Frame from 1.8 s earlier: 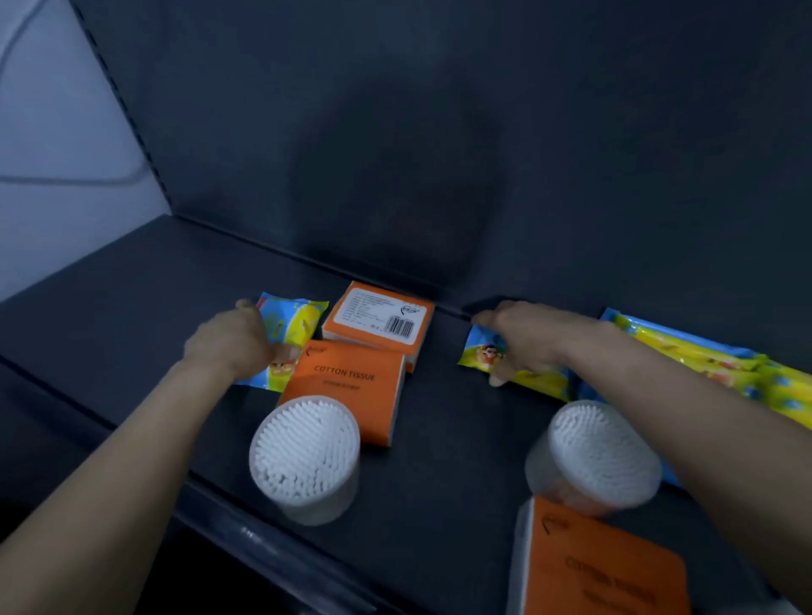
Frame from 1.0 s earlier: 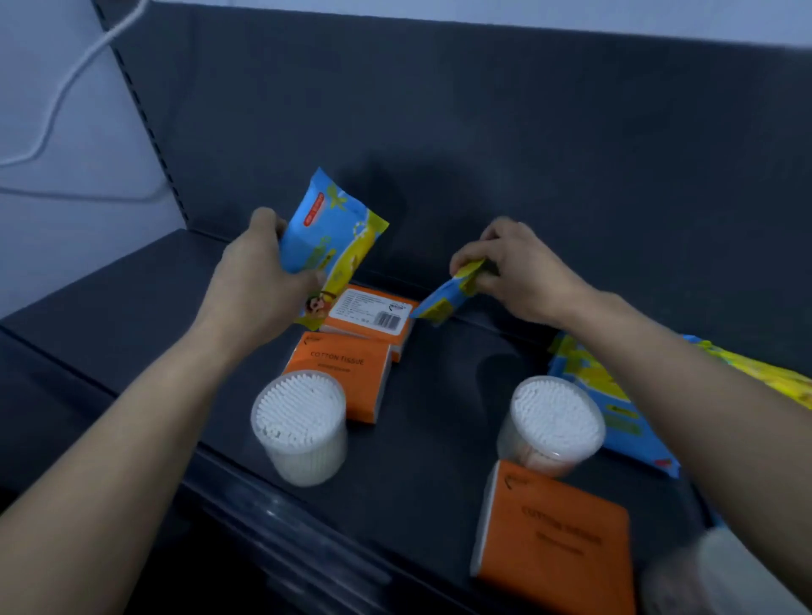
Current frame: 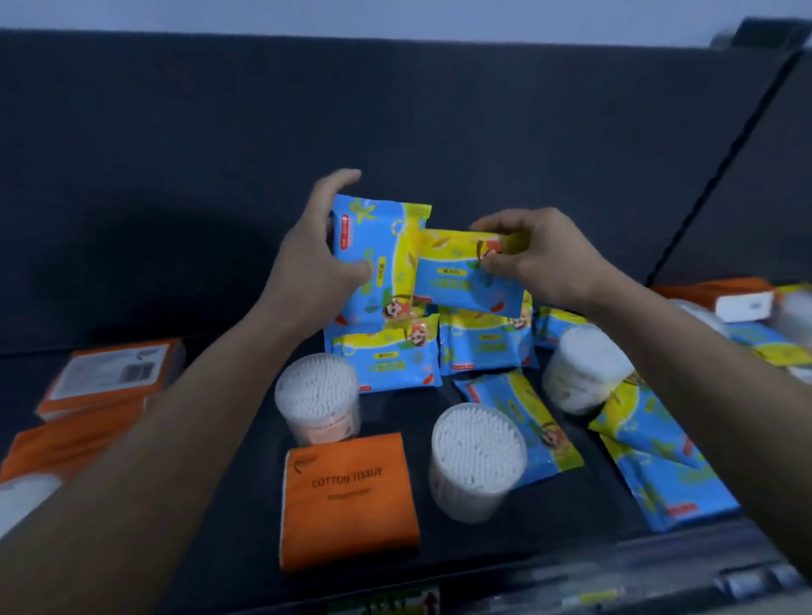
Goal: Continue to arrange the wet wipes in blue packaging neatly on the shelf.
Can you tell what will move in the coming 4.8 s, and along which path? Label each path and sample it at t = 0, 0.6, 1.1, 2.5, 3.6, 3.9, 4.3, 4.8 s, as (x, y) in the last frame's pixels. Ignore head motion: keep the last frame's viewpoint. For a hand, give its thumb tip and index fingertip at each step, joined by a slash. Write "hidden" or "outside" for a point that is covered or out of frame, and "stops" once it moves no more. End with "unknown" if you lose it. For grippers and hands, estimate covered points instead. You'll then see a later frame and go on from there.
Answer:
blue and yellow wet wipes pack: (378, 260) (424, 338) (408, 376) (395, 351) (404, 368) stops
blue and yellow wet wipes pack: (467, 270) (497, 321) (489, 347) (477, 343) stops
blue and yellow wet wipes pack: (523, 425) (523, 425) (523, 425) (523, 425) (523, 425) (523, 425) (509, 431) (536, 449)
left hand: (367, 269)/(371, 177) (412, 323)/(408, 299) (376, 353)/(408, 311) (358, 349)/(347, 302) (382, 346)/(376, 316) (401, 400)/(401, 374) (435, 461)/(424, 440) (576, 507)/(567, 485)
right hand: (483, 261)/(467, 234) (508, 308)/(509, 292) (513, 344)/(511, 326) (500, 331)/(502, 287) (496, 351)/(482, 320) (507, 405)/(483, 360) (512, 454)/(516, 401) (556, 446)/(552, 389)

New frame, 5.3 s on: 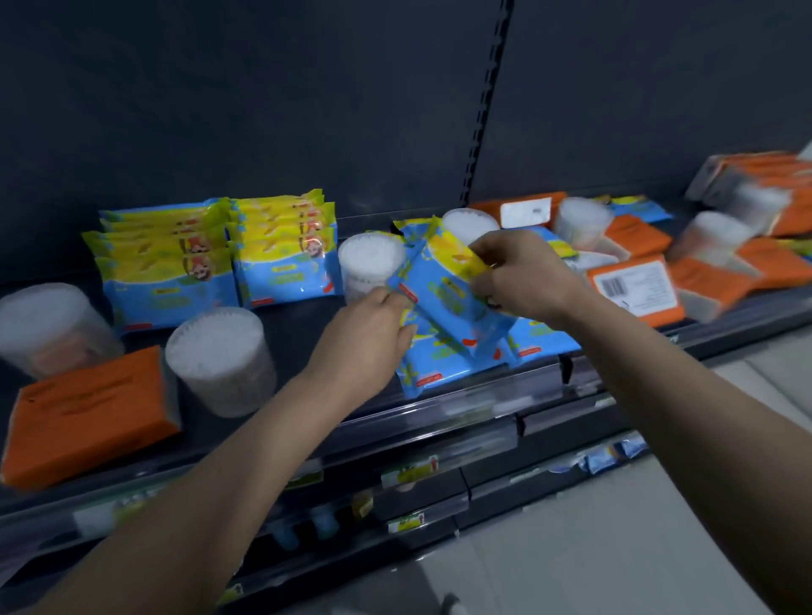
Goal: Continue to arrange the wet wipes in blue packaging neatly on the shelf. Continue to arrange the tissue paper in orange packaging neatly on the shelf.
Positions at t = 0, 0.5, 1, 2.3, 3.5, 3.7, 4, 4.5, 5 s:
blue and yellow wet wipes pack: (454, 289) (517, 256) (490, 217) (281, 276) (301, 309) (301, 309) (301, 309) (301, 309) hidden
blue and yellow wet wipes pack: (419, 327) (462, 287) (472, 278) (181, 282) (181, 286) (181, 286) (181, 286) (181, 286) hidden
left hand: (412, 319)/(404, 297) (472, 302)/(431, 302) (450, 289)/(427, 272) (149, 279)/(151, 251) (164, 298)/(162, 282) (268, 274)/(268, 260) (416, 293)/(420, 282) (557, 315)/(556, 288) (654, 313)/(617, 255)
right hand: (479, 287)/(464, 275) (539, 245)/(531, 236) (516, 208)/(502, 199) (298, 250)/(279, 235) (271, 275)/(258, 253) (336, 251)/(323, 229) (476, 273)/(470, 245) (612, 310)/(606, 278) (710, 308)/(707, 256)

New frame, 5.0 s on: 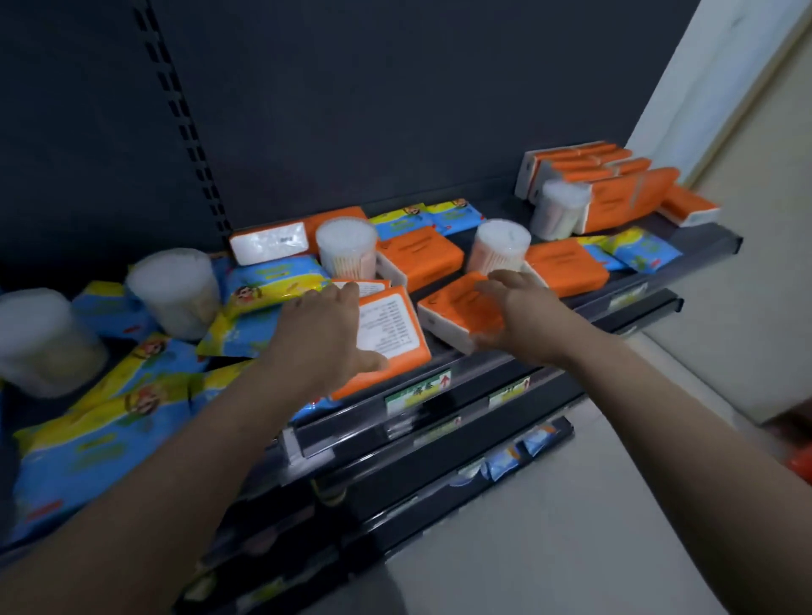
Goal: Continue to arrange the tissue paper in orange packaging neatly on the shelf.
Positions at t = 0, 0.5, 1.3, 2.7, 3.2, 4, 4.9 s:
orange cotton tissue pack: (378, 336) (379, 337) (382, 250) (670, 168) (647, 189) (637, 194) (637, 195)
orange cotton tissue pack: (463, 311) (454, 307) (449, 299) (696, 179) (674, 187) (653, 192) (648, 202)
left hand: (390, 359)/(355, 289) (375, 339)/(363, 289) (387, 258)/(368, 215) (643, 198)/(662, 158) (642, 229)/(634, 184) (639, 225)/(610, 176) (620, 208)/(612, 180)
right hand: (467, 338)/(470, 275) (470, 336)/(458, 283) (450, 302)/(449, 262) (718, 173)/(721, 157) (693, 176)/(684, 162) (677, 181)/(675, 165) (669, 185)/(657, 164)

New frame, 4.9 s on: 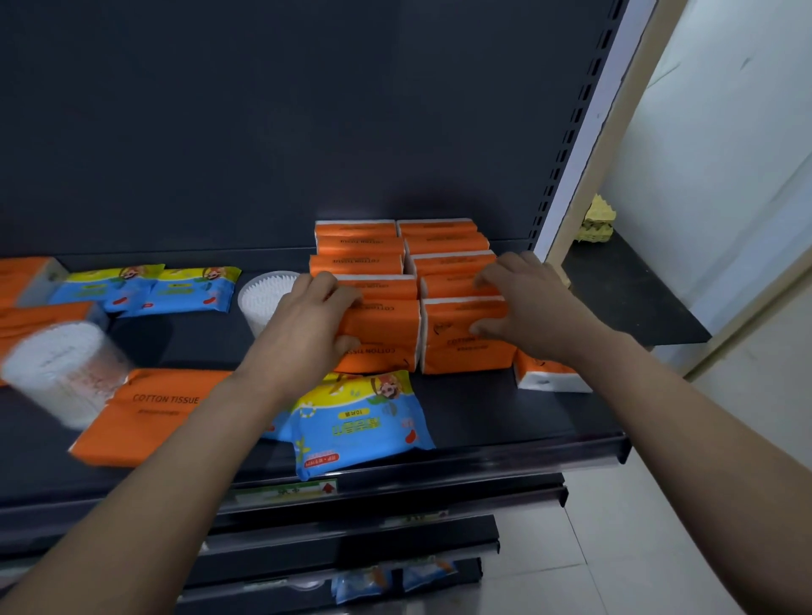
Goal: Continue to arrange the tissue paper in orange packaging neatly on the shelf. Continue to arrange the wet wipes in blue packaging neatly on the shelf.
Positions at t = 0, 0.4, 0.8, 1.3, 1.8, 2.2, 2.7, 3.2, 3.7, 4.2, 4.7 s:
orange cotton tissue pack: (374, 327) (356, 320) (356, 320) (356, 320) (356, 320) (356, 320) (356, 320) hidden hidden hidden hidden
orange cotton tissue pack: (467, 334) (486, 327) (486, 327) (486, 327) hidden hidden hidden hidden hidden hidden hidden
blue and yellow wet wipes pack: (280, 425) (280, 425) (280, 425) (278, 410) (298, 361) (159, 417) outside hidden outside outside outside
blue and yellow wet wipes pack: (359, 424) (359, 424) (350, 418) (359, 419) (409, 364) (331, 372) outside outside outside outside outside
left hand: (356, 340)/(359, 292) (301, 376)/(305, 365) (289, 411)/(310, 369) (295, 419)/(308, 355) (286, 354)/(271, 336) (127, 428)/(95, 408) outside unknown
right hand: (465, 321)/(469, 279) (394, 354)/(386, 334) (365, 432)/(352, 385) (364, 412)/(364, 363) (430, 351)/(420, 328) (359, 360)/(338, 349) outside outside outside outside outside

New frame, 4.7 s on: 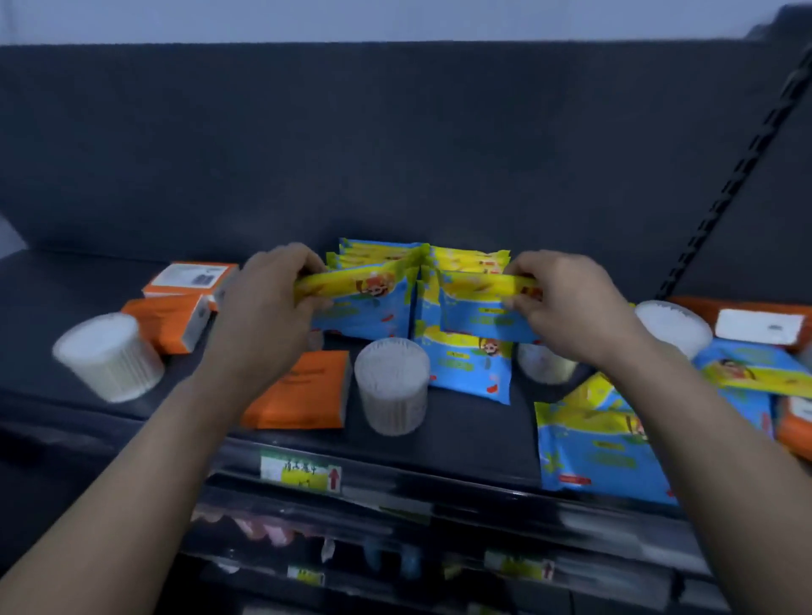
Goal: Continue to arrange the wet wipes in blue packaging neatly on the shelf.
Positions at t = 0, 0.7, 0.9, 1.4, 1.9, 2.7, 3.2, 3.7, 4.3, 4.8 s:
blue and yellow wet wipes pack: (467, 364) (456, 335) (453, 327) (446, 309) (444, 303) (460, 317) (460, 317) (460, 317) (460, 317) hidden
blue and yellow wet wipes pack: (359, 301) (374, 328) stops
blue and yellow wet wipes pack: (488, 306) (454, 351) (451, 362) (449, 338) (450, 337) (463, 372) stops
blue and yellow wet wipes pack: (599, 453) (599, 453) (599, 453) (599, 453) (599, 453) (599, 453) (599, 453) (620, 458) (660, 457) (638, 408)
blue and yellow wet wipes pack: (736, 472) (736, 472) (736, 472) (736, 472) (736, 472) (736, 472) (736, 472) (723, 478) (712, 475) (697, 442)
left hand: (321, 298)/(325, 275) (350, 325)/(354, 304) (356, 324)/(361, 297) (353, 325)/(360, 292) (345, 333)/(358, 300) (406, 310)/(410, 295) (566, 424)/(572, 405) (631, 469)/(612, 398) (620, 449)/(622, 433) (578, 398)/(582, 377)
right hand: (506, 296)/(505, 273) (456, 344)/(465, 319) (451, 359)/(461, 332) (470, 338)/(467, 304) (465, 336)/(460, 293) (480, 316)/(472, 285) (691, 449)/(692, 397) (748, 497)/(742, 426) (731, 500)/(691, 418) (705, 446)/(708, 419)

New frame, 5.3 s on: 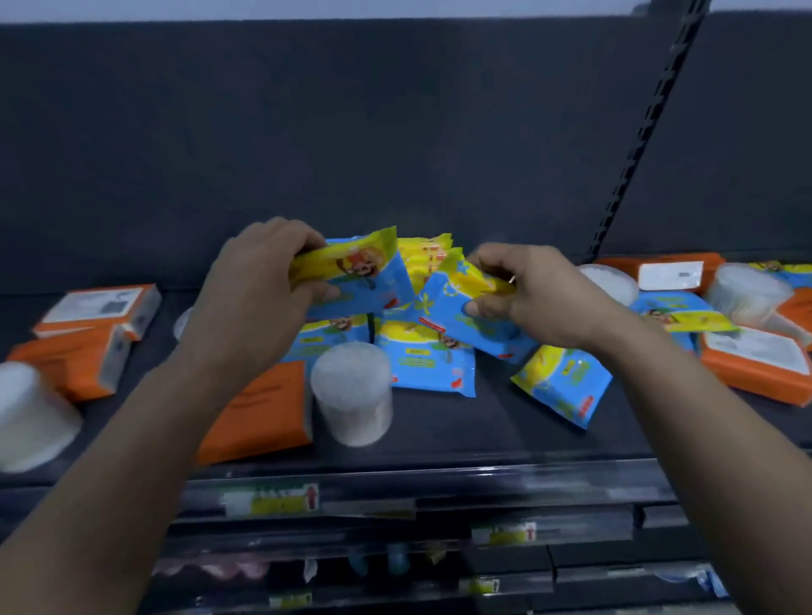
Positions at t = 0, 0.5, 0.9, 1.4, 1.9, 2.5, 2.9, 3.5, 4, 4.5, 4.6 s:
blue and yellow wet wipes pack: (351, 275) (347, 328) (377, 336) (313, 355) (320, 349) (365, 344) stops
blue and yellow wet wipes pack: (472, 308) (440, 341) (458, 343) (413, 362) (412, 345) (421, 360) stops
blue and yellow wet wipes pack: (565, 380) (565, 380) (565, 380) (565, 380) (565, 380) (565, 380) (565, 380) (565, 380) (578, 379) (631, 331) (666, 323)
blue and yellow wet wipes pack: (679, 314) (679, 314) (679, 314) (679, 314) (679, 314) (679, 314) (679, 314) (679, 314) (679, 314) (654, 325) (655, 320)
left hand: (332, 291)/(322, 257) (328, 334)/(328, 304) (357, 333)/(364, 305) (306, 359)/(313, 323) (319, 357)/(318, 316) (309, 356)/(320, 313) (423, 306)/(431, 283) (594, 368)/(571, 337) (597, 393)/(551, 348) (634, 335)/(618, 318) (668, 335)/(664, 313)
right hand: (463, 307)/(478, 292) (421, 335)/(423, 313) (430, 339)/(436, 317) (399, 355)/(394, 343) (404, 340)/(392, 305) (413, 331)/(404, 299) (554, 363)/(558, 331) (715, 365)/(705, 330) (684, 350)/(687, 302) (661, 322)/(651, 288) (661, 321)/(648, 293)

